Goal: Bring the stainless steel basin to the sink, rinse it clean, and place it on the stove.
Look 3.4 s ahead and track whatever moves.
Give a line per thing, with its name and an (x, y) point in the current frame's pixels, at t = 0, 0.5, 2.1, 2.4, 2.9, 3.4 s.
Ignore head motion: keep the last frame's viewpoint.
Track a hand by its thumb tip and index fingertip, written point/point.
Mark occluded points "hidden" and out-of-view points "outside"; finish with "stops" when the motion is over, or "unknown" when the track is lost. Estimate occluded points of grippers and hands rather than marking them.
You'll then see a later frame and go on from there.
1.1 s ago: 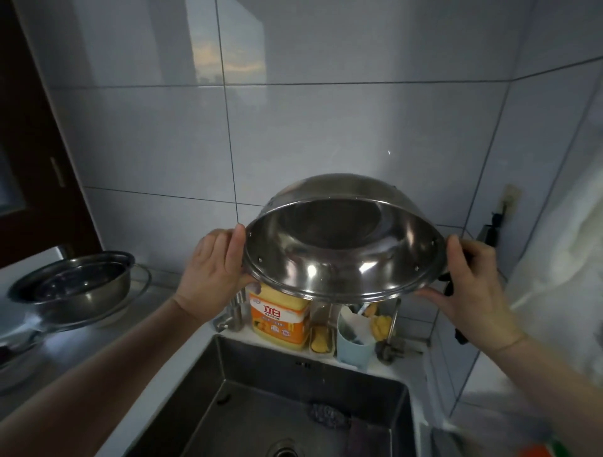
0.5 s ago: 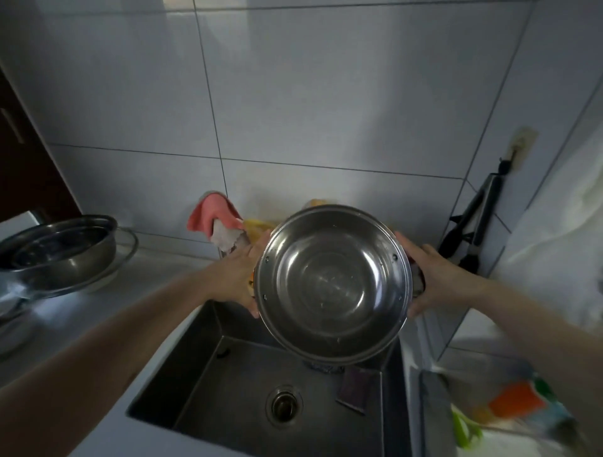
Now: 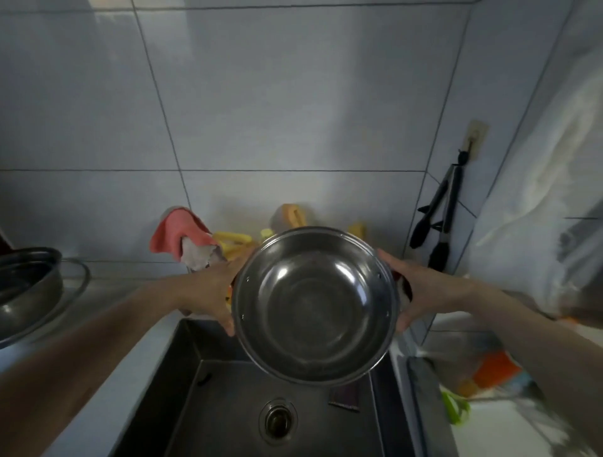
stainless steel basin with black handles: (315, 305) (394, 348) hidden hidden hidden hidden
left hand: (241, 336)/(267, 246) (304, 343)/(352, 269) unknown
right hand: (391, 333)/(369, 249) (507, 412)/(470, 320) unknown

